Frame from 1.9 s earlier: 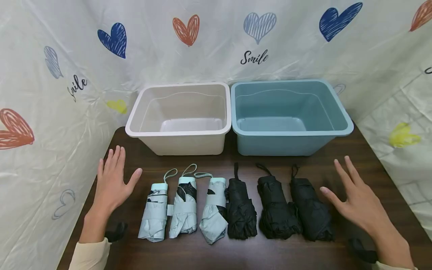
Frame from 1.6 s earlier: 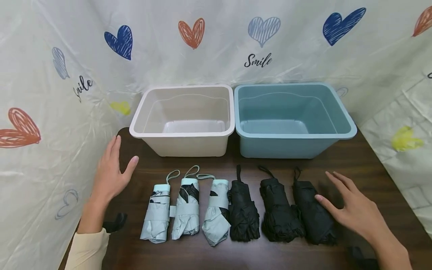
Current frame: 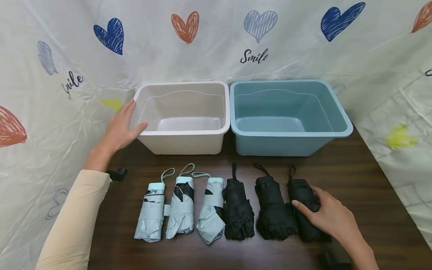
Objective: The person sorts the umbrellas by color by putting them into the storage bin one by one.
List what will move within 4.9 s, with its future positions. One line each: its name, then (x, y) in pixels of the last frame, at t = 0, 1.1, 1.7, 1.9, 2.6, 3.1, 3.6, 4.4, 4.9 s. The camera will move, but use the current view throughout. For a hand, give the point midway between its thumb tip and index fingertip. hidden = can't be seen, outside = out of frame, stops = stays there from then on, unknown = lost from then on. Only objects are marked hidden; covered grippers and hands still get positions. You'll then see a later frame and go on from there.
black folded umbrella: (308, 210) (318, 198) (324, 170) (326, 158) (325, 117) (311, 98) (299, 98) (281, 123) (281, 123)
right hand: (311, 193) (321, 184) (327, 155) (330, 143) (330, 102) (313, 86) (299, 94) (296, 107) (299, 118)

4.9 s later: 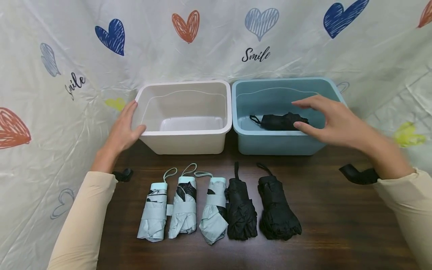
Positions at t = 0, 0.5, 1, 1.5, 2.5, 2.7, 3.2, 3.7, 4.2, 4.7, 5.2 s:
black folded umbrella: (277, 208) (277, 208) (277, 208) (277, 208) (274, 208) (273, 208) (271, 208) (270, 208) (271, 203) (284, 189) (287, 171)
right hand: (301, 116) (301, 133) (293, 154) (285, 173) (276, 192) (275, 192) (274, 195) (276, 196) (277, 193) (288, 181) (293, 161)

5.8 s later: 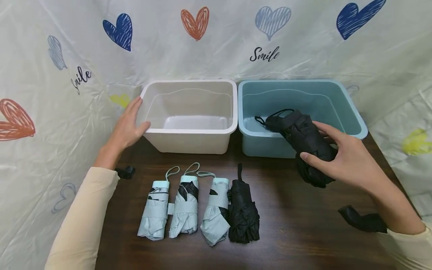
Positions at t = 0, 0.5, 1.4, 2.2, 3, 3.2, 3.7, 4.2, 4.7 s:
black folded umbrella: (309, 148) (312, 112) (304, 108) (305, 132) stops
right hand: (315, 140) (315, 105) (307, 105) (313, 108) (299, 124) (295, 130) (284, 140) (276, 154) (266, 177)

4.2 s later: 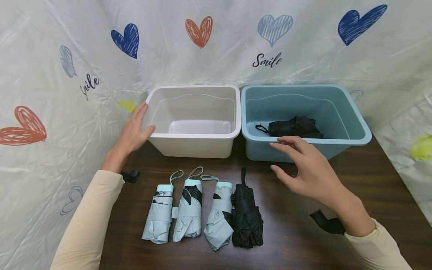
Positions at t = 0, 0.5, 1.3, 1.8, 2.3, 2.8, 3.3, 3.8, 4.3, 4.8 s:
black folded umbrella: (247, 215) (247, 215) (245, 214) (244, 216) (248, 218) (253, 215) (260, 207) (268, 199) (271, 194) (275, 185)
right hand: (279, 158) (268, 181) (251, 200) (249, 203) (253, 206) (259, 203) (268, 194) (274, 185) (277, 180) (282, 172)

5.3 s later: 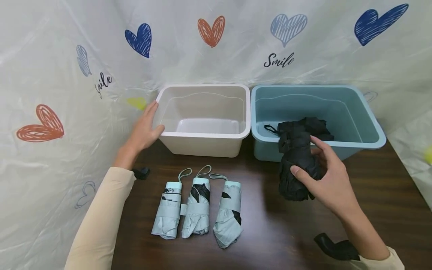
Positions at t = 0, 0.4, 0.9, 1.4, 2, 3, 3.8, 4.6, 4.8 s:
black folded umbrella: (297, 163) (305, 133) (302, 105) (290, 102) (288, 106) (266, 127) stops
right hand: (307, 152) (318, 120) (313, 89) (299, 84) (294, 86) (297, 79) (312, 89) (337, 103) (348, 106)

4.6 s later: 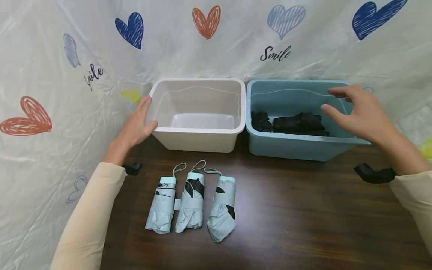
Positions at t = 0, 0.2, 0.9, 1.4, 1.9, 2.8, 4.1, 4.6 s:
left hand: (157, 108) (158, 108) (158, 107) (159, 117) (142, 145) (168, 188) (169, 199) (169, 200)
right hand: (333, 99) (344, 102) (359, 114) (361, 114) (361, 114) (363, 114) stops

